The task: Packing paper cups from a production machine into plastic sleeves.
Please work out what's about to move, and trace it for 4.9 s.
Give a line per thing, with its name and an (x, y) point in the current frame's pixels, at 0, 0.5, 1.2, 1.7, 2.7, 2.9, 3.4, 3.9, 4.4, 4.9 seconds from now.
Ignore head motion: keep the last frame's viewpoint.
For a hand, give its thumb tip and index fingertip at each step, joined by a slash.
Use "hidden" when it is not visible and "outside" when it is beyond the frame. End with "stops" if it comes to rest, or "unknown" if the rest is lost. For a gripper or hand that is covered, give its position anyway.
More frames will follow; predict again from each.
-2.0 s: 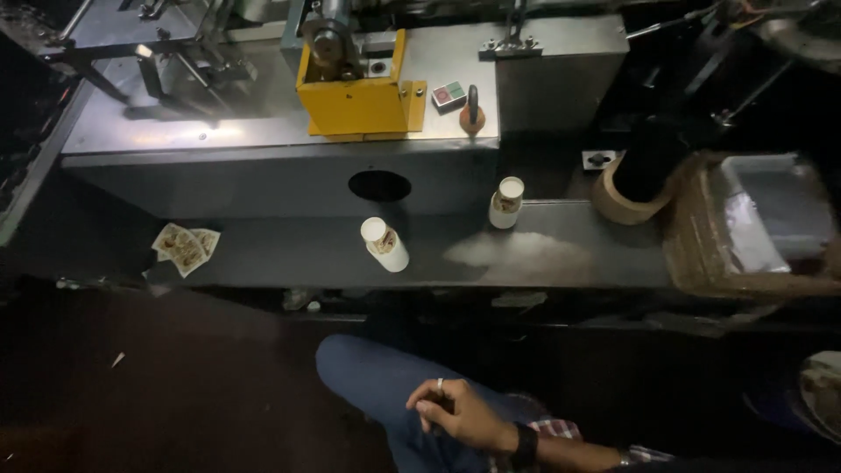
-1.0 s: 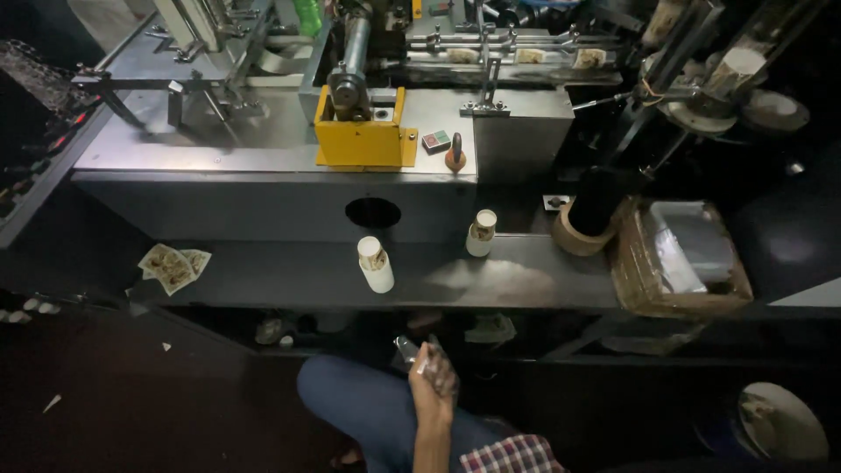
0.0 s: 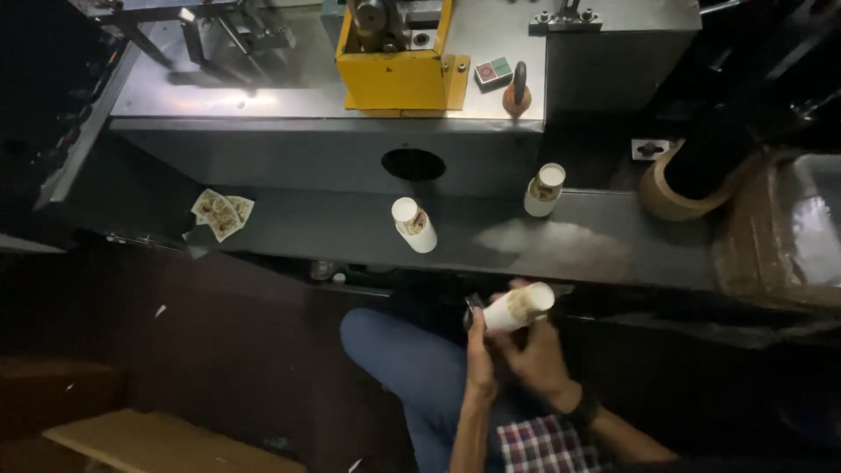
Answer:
short stack of paper cups: (544, 191) (544, 191) (483, 329) (468, 323) (472, 326) (470, 325) (499, 331) (570, 210) stops
tall stack of paper cups: (518, 307) (590, 168) (505, 271) (502, 236) (450, 235) stops
clear plastic sleeve: (473, 313) (472, 329) (495, 375) (488, 379) (495, 387) (497, 379) (504, 386) (485, 343) (485, 376) (481, 391)
left hand: (469, 310)/(500, 301) (484, 320)/(501, 319) (471, 323)/(484, 308) (457, 323)/(475, 314) (458, 327)/(471, 309) (454, 329)/(469, 313) (468, 322)/(507, 316) (490, 327)/(504, 313) (513, 384)/(460, 341) (481, 394)/(483, 387)
right hand: (501, 325)/(526, 284) (539, 204)/(563, 181) (499, 300)/(509, 260) (479, 274)/(500, 231) (483, 250)/(490, 209) (442, 240)/(458, 192) (491, 339)/(492, 297) (554, 261)/(586, 224) (486, 352)/(482, 349) (482, 366)/(477, 370)

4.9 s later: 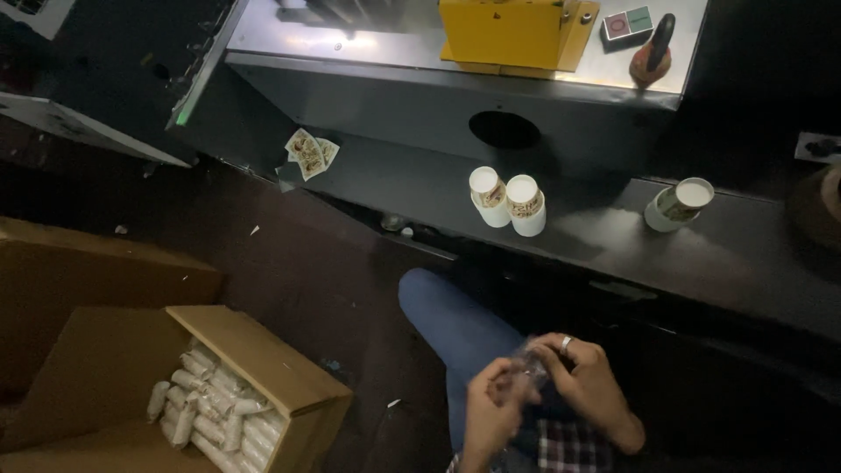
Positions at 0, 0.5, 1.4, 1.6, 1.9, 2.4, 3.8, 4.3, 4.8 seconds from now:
tall stack of paper cups: (526, 205) (526, 205) (526, 205) (526, 205) (535, 205) (484, 422) hidden hidden hidden
clear plastic sleeve: (526, 373) (519, 379) (540, 431) (537, 365) (514, 251) (518, 402) hidden hidden hidden
left hand: (526, 376)/(529, 369) (514, 368)/(526, 367) (537, 431)/(533, 438) (502, 338)/(510, 343) (512, 217)/(527, 212) (551, 338)/(558, 338) unknown
right hand: (534, 350)/(527, 352) (521, 362)/(502, 345) (541, 431)/(548, 436) (550, 328)/(545, 332) (539, 176)/(537, 165) (544, 395)/(537, 395) (625, 333)/(621, 294) outside unknown

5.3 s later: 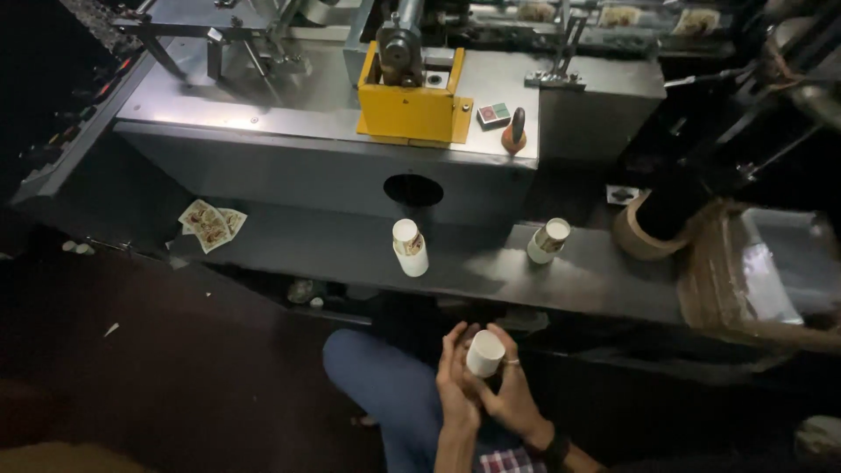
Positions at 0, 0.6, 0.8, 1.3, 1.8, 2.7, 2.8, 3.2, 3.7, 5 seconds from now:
short stack of paper cups: (548, 240) (548, 240) (548, 240) (534, 244) (481, 354) (463, 348) (464, 348) (465, 354) (460, 356) (561, 230)
stack of paper cups: (484, 355) (483, 347) (490, 331) (546, 222) (497, 320) (440, 266) (441, 264) (441, 264) (441, 264) (457, 266)
left hand: (444, 339)/(465, 321) (464, 339)/(494, 332) (456, 339)/(486, 324) (456, 343)/(475, 325) (450, 345)/(476, 326) (449, 354)/(458, 338) (446, 353)/(456, 339) (443, 352)/(467, 339) (439, 354)/(460, 342) (464, 349)/(476, 336)
right hand: (472, 372)/(499, 320) (485, 363)/(500, 318) (493, 350)/(501, 312) (520, 253)/(547, 231) (480, 349)/(501, 308) (439, 287)/(453, 262) (446, 291)/(457, 269) (472, 336)/(473, 302) (441, 296)/(459, 244) (445, 277)/(459, 247)

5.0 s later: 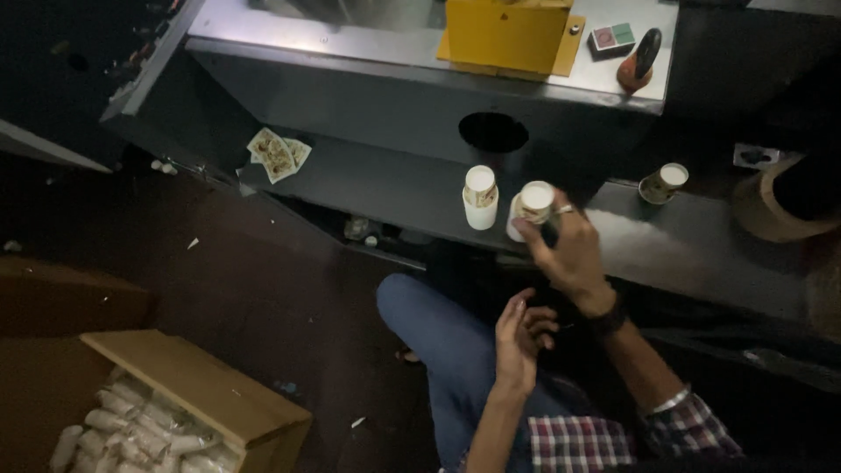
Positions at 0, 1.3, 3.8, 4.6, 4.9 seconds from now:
clear plastic sleeve: hidden hidden (430, 333) (409, 395) (409, 422)
left hand: (519, 300)/(533, 289) (527, 311)/(534, 316) (448, 335)/(467, 334) (372, 367)/(380, 365) (401, 374)/(407, 368)
right hand: (514, 221)/(535, 190) (570, 248)/(609, 208) unknown

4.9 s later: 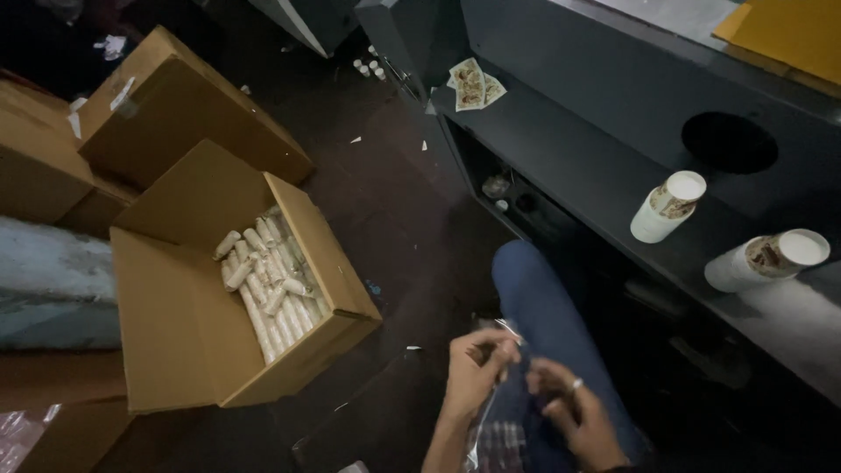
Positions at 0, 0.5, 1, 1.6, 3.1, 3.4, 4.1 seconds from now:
stack of paper cups: (765, 260) (765, 260) (765, 260) (765, 260) (592, 401) (565, 426) (478, 424)
clear plastic sleeve: (497, 388) (548, 397) (562, 396) (602, 410) (605, 391) (583, 403) (483, 405)
left hand: (510, 342)/(516, 340) (546, 374)/(547, 372) (554, 355)/(565, 358) (591, 380)/(592, 388) (642, 337)/(650, 350) (581, 386)/(582, 379) (488, 397)/(492, 381)
right hand: (541, 399)/(536, 371) (575, 366)/(574, 374) (584, 363)/(575, 358) (645, 367)/(622, 389) (647, 376)/(642, 367) (617, 401)/(606, 400) (533, 412)/(529, 369)

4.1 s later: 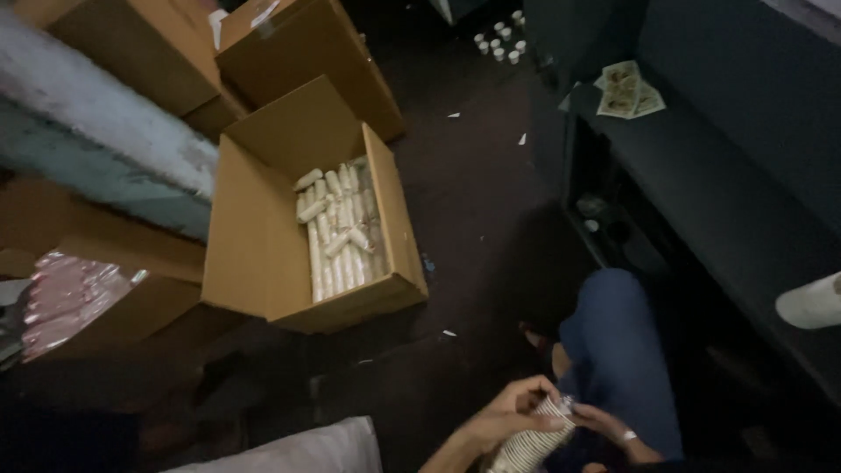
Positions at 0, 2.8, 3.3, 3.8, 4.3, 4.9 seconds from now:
right hand: (589, 455)/(596, 411) (600, 402)/(598, 405) (595, 393)/(618, 388) (620, 419)/(618, 426) outside/(702, 438) (792, 471)/(710, 456)

